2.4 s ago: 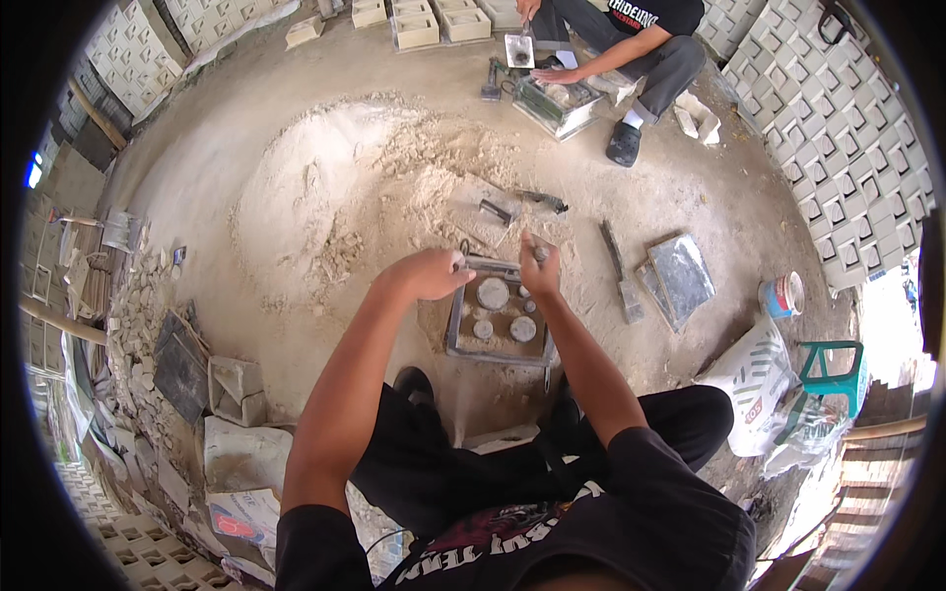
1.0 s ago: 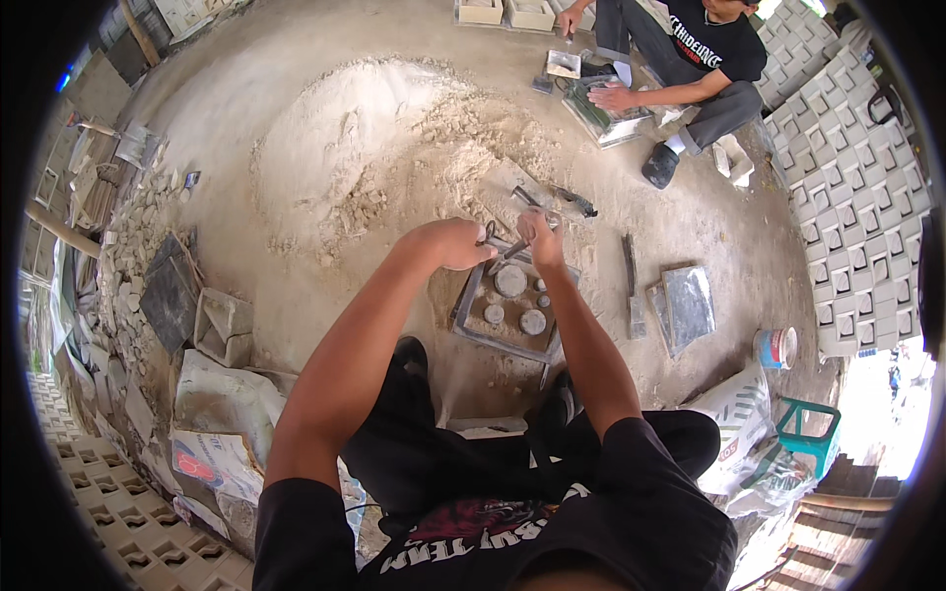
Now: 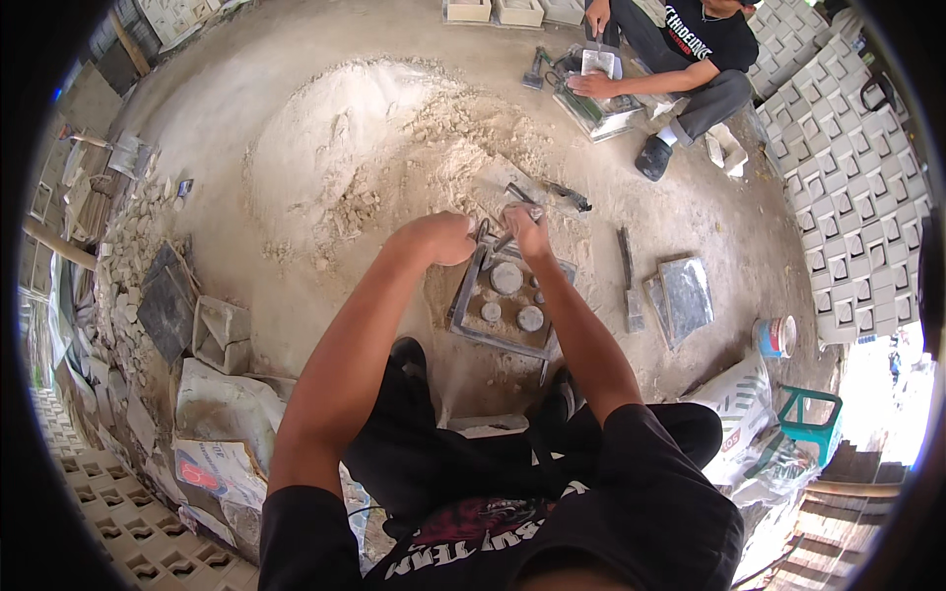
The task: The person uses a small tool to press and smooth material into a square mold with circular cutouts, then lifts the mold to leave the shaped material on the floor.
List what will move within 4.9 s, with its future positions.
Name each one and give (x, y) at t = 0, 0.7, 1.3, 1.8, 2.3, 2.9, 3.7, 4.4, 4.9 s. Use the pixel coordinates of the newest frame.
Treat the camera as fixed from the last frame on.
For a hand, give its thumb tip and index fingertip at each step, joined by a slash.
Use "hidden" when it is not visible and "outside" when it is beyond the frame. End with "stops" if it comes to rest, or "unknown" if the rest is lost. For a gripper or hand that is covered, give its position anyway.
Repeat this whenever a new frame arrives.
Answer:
metal tamping rod: (514, 233) (521, 274) (517, 297) (513, 293) (496, 302) (496, 317) (520, 325) (555, 298) (551, 315)
left hand: (467, 244)/(467, 234) (476, 249)/(475, 240) (474, 248)/(474, 239) (479, 247)/(474, 235) (477, 247)/(468, 237) (483, 249)/(471, 241) (485, 245)/(469, 227) (505, 245)/(489, 233) (502, 245)/(484, 233)
right hand: (511, 207)/(518, 223) (494, 265)/(497, 280) (491, 293)/(499, 306) (488, 292)/(492, 304) (467, 313)/(475, 313) (473, 336)/(474, 327) (500, 348)/(504, 338) (535, 285)/(539, 281) (585, 286)/(564, 309)

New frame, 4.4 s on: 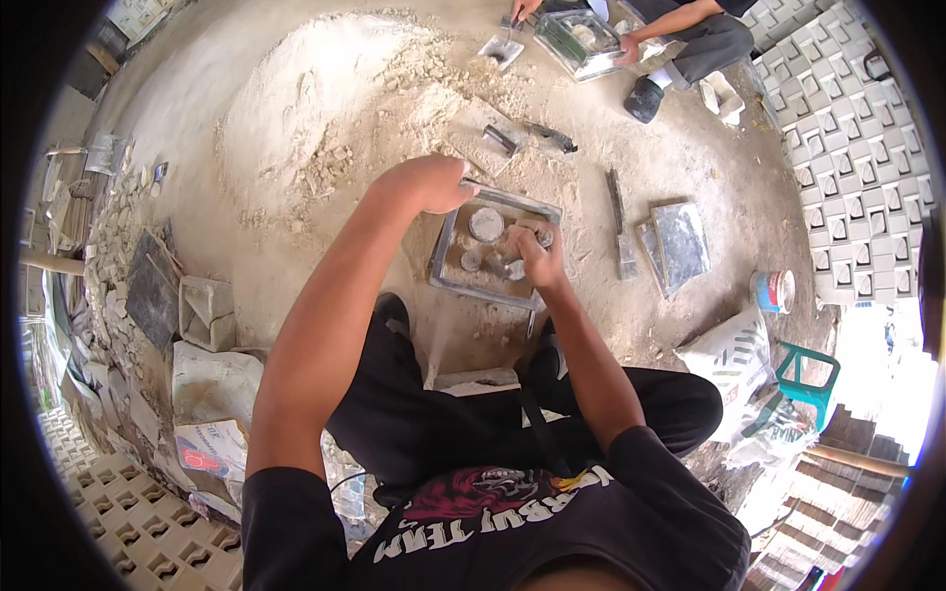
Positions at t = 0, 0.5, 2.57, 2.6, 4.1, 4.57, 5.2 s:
metal tamping rod: (532, 245) (527, 264) (517, 235) (516, 235) (491, 248) (491, 255) (472, 264)
left hand: (471, 192)/(455, 181) (468, 192)/(449, 181) (467, 200)/(447, 191) (468, 200)/(448, 191) (462, 196)/(443, 187) (455, 197)/(435, 189) (458, 196)/(436, 191)
right hand: (509, 233)/(514, 228) (562, 231)/(541, 256) (490, 224)/(492, 234) (486, 224)/(488, 232) (470, 219)/(477, 251) (467, 233)/(478, 260) (444, 266)/(463, 272)

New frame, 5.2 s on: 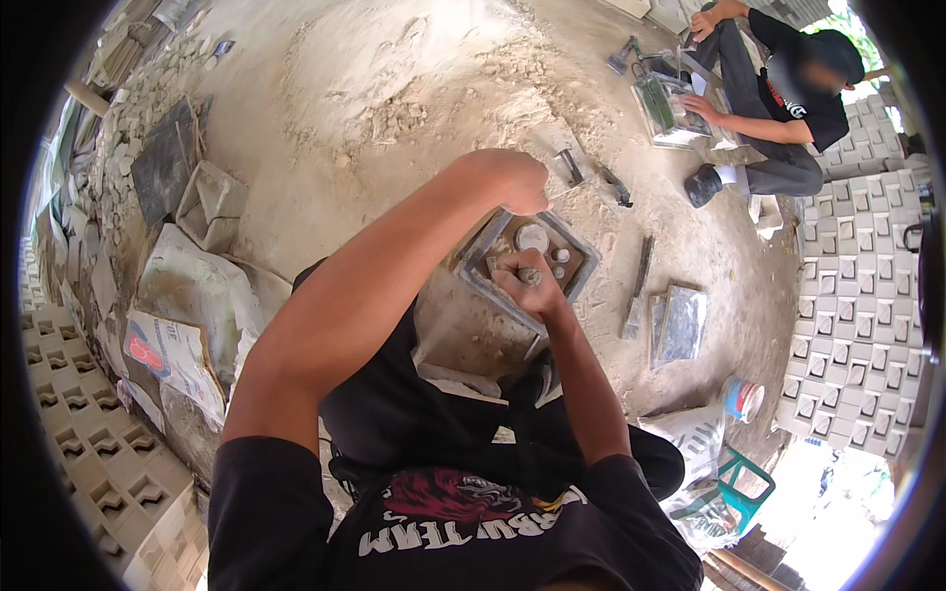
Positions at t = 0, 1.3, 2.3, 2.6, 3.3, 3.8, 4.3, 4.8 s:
metal tamping rod: (528, 275) (538, 268) (542, 268) (546, 250) (546, 243) (547, 233) (561, 231) (556, 231)
left hand: (546, 208)/(522, 191) (542, 206)/(521, 190) (545, 175)/(512, 166) (531, 175)/(516, 172) (509, 182)/(501, 168) unknown
right hand: (500, 266)/(515, 278) (526, 241)/(525, 264) (523, 240)/(524, 259) (537, 225)/(541, 236) (555, 213)/(546, 231) (537, 203)/(533, 219) (567, 197)/(559, 218) (559, 198)/(546, 218)

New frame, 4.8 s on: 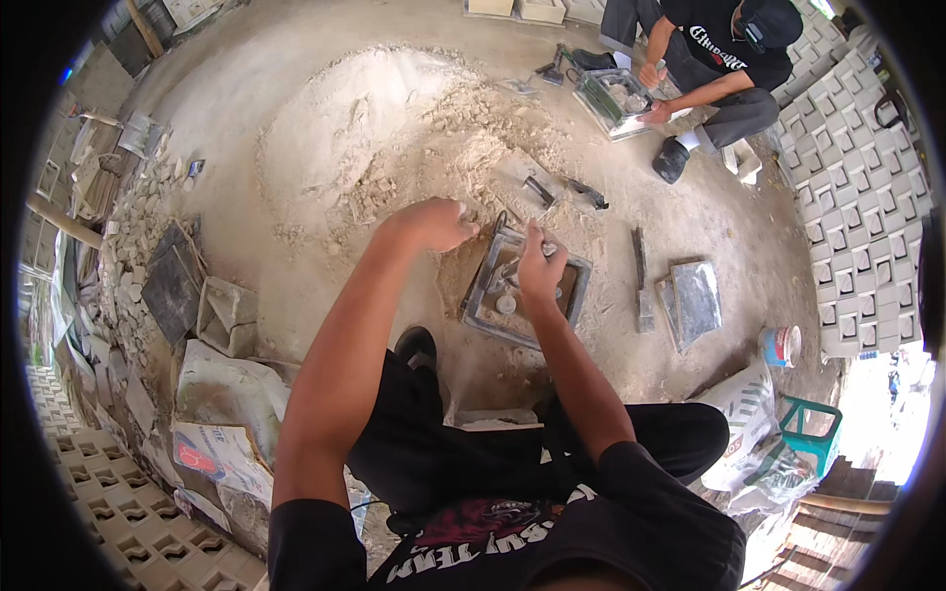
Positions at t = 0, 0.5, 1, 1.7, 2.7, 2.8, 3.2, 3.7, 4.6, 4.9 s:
metal tamping rod: (538, 256) (546, 240) (540, 234) (552, 236) (556, 232) (546, 215) (558, 218) (567, 222) (544, 207) (539, 210)
left hand: (474, 230)/(457, 213) (484, 231)/(464, 215) (492, 231)/(473, 212) (501, 236)/(482, 220) (501, 237)/(482, 224) (499, 241)/(480, 227) (494, 234)/(474, 218) (496, 236)/(477, 221) stops
right hand: (531, 225)/(525, 247) (541, 209)/(534, 236) (529, 207)/(526, 231) (553, 203)/(543, 217) (551, 191)/(543, 206) (547, 185)/(540, 202) (560, 179)/(559, 189) (565, 192)/(560, 206) (533, 189)/(534, 208) (526, 190)/(529, 215)

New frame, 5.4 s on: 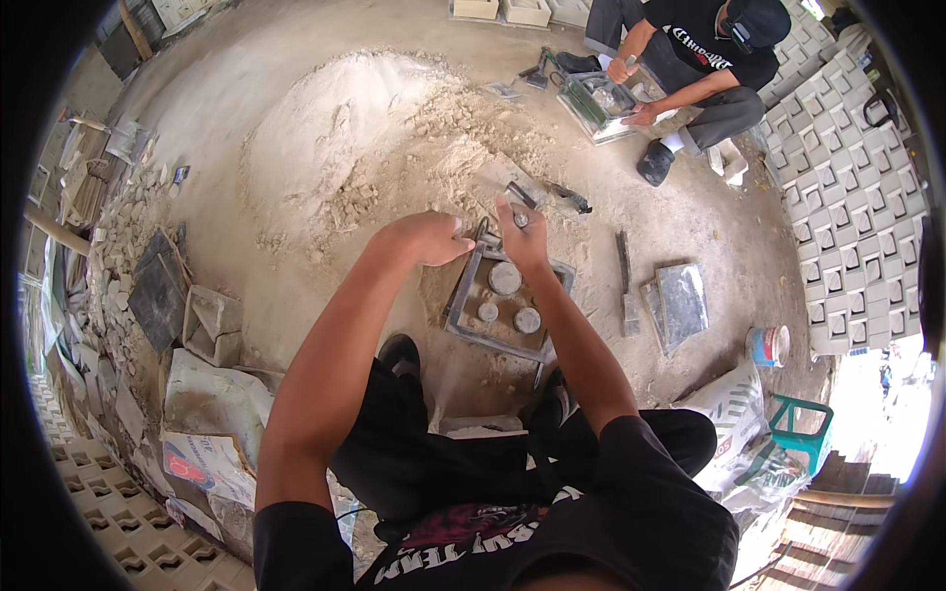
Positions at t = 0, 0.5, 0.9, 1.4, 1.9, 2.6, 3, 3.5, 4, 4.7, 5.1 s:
metal tamping rod: (517, 222) (521, 239) (523, 240) (520, 236) (522, 238) (525, 241) (520, 239) (521, 213) (549, 221) (544, 246) (548, 223)
left hand: (474, 248)/(456, 235) (471, 248)/(451, 236) (484, 244)/(464, 234) (491, 247)/(469, 234) (492, 249)/(472, 238) (471, 246)/(465, 235) (439, 245)/(457, 233) (467, 231)/(461, 220) (489, 223)/(474, 214) (473, 229)/(458, 219) (478, 235)/(463, 220)
right hand: (501, 207)/(507, 232) (518, 214)/(515, 217) (524, 230)/(526, 233) (514, 224)/(514, 221) (522, 229)/(524, 243) (528, 223)/(528, 237) (525, 216)/(530, 231) (525, 178)/(523, 205) (570, 178)/(552, 201) (575, 216)/(556, 242) (546, 193)/(533, 223)

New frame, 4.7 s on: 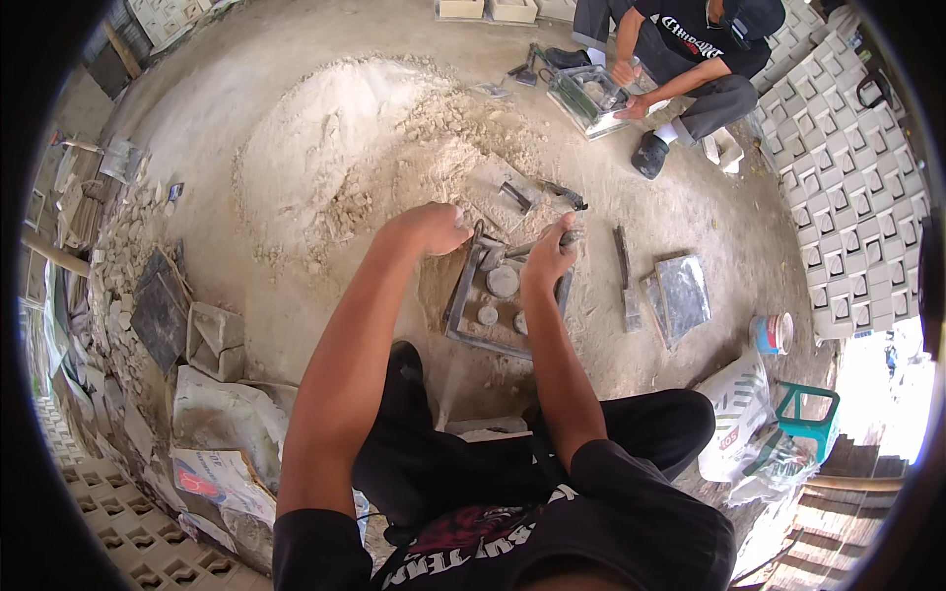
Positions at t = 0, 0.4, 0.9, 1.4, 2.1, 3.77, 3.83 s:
metal tamping rod: (540, 245) (542, 222) (528, 217) (517, 213) (536, 217) (587, 243) (588, 252)
left hand: (467, 233)/(452, 223) (472, 239)/(457, 224) (473, 241)/(455, 228) (473, 242)/(458, 230) (500, 223)/(488, 215) (514, 241)/(504, 231) (514, 240)/(504, 230)
right hand: (569, 214)/(551, 241) (539, 192)/(527, 223) (518, 199)/(525, 202) (504, 204)/(514, 205) (519, 203)/(527, 210) (587, 213)/(581, 234) (592, 216)/(585, 238)

